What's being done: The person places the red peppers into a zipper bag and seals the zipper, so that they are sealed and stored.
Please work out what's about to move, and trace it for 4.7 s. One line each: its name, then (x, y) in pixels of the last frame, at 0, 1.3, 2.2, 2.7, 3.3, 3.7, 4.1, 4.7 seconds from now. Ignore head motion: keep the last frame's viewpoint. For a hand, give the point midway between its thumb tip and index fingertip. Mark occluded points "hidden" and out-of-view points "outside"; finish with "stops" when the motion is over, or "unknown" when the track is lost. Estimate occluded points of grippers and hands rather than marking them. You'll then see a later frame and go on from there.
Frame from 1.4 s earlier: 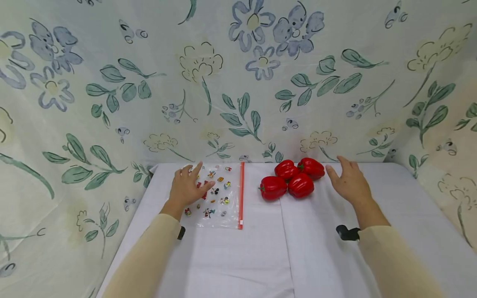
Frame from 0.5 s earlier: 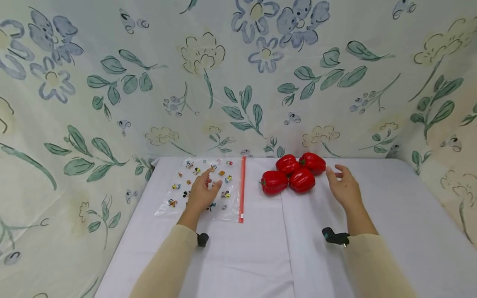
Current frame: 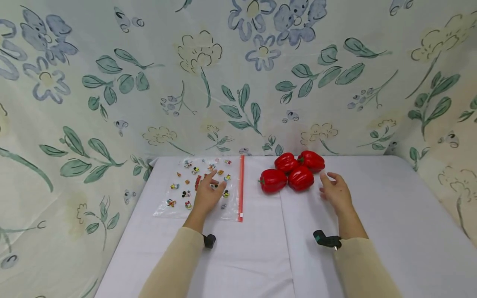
left hand: (224, 176) (244, 192) (243, 194) (242, 193) (239, 191) (237, 188) (235, 185) (232, 183)
right hand: (331, 173) (315, 176) (316, 176) (316, 176) (318, 176) (320, 175) (322, 173) (320, 170)

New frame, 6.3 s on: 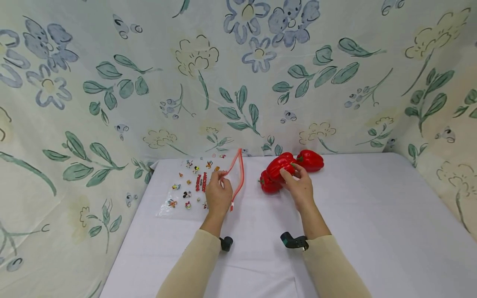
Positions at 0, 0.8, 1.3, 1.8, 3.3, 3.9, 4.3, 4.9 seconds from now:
red bell pepper: (280, 171) (262, 170) (247, 175) (241, 179) (232, 181) (225, 184) (221, 185) (220, 188)
right hand: (293, 167) (274, 169) (258, 175) (250, 179) (240, 179) (235, 182) (233, 182) (246, 178)

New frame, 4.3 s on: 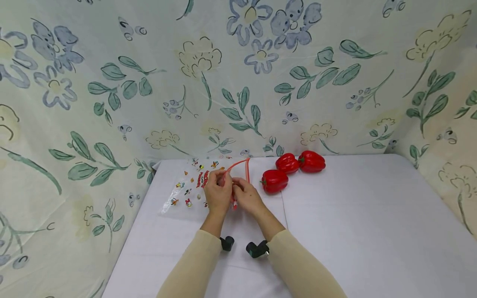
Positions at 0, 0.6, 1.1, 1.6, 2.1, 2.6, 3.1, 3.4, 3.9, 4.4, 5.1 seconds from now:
red bell pepper: (274, 181) (274, 181) (274, 181) (274, 181) (274, 181) (274, 181) (275, 181) (275, 181) (275, 180) (272, 179) (256, 182)
right hand: (235, 182) (248, 179) (275, 171) (293, 171) (296, 175) (289, 175) (284, 178) (283, 180) (284, 179) (281, 177) (266, 181)

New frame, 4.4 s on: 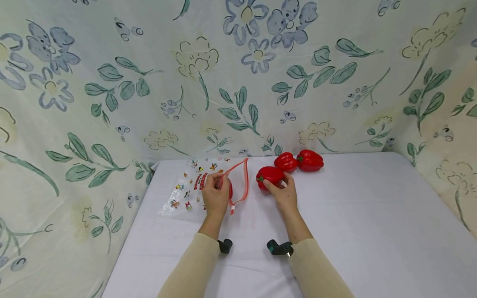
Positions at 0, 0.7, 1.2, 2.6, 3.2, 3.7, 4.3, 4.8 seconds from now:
red bell pepper: (220, 188) (220, 188) hidden (211, 185) (203, 184) (199, 184) stops
red bell pepper: (271, 178) (255, 181) (242, 187) (228, 188) (222, 188) hidden hidden hidden
right hand: (280, 176) (265, 180) (252, 184) (240, 190) (235, 192) (232, 194) (238, 189) (260, 180)

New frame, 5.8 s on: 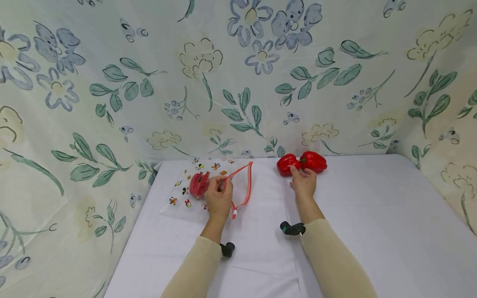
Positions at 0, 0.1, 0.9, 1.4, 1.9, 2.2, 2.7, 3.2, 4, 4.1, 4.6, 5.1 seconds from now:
red bell pepper: (288, 165) (288, 165) (288, 164) (288, 165) (288, 166) (288, 166) (286, 166) (281, 170) (258, 182) (255, 183) (243, 183) (235, 183)
right hand: (305, 167) (305, 167) (303, 165) (303, 165) (303, 166) (303, 166) (301, 167) (297, 171) (271, 184) (268, 185) (254, 186) (245, 188)

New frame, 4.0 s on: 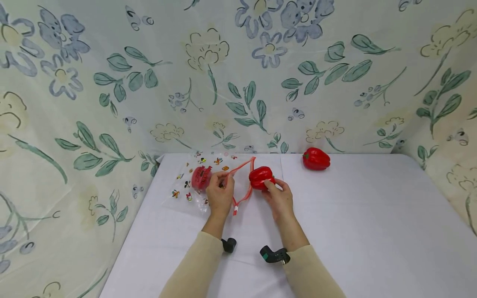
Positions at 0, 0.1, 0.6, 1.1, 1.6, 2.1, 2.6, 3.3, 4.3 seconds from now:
red bell pepper: (202, 178) (202, 178) (202, 178) (202, 178) (196, 178) (191, 178) (187, 178) stops
red bell pepper: (261, 178) (259, 179) (246, 178) (238, 178) (233, 177) (229, 175) (224, 173) stops
right hand: (274, 180) (271, 182) (256, 182) (247, 183) (242, 182) (239, 180) (238, 176) (239, 177) (276, 172)

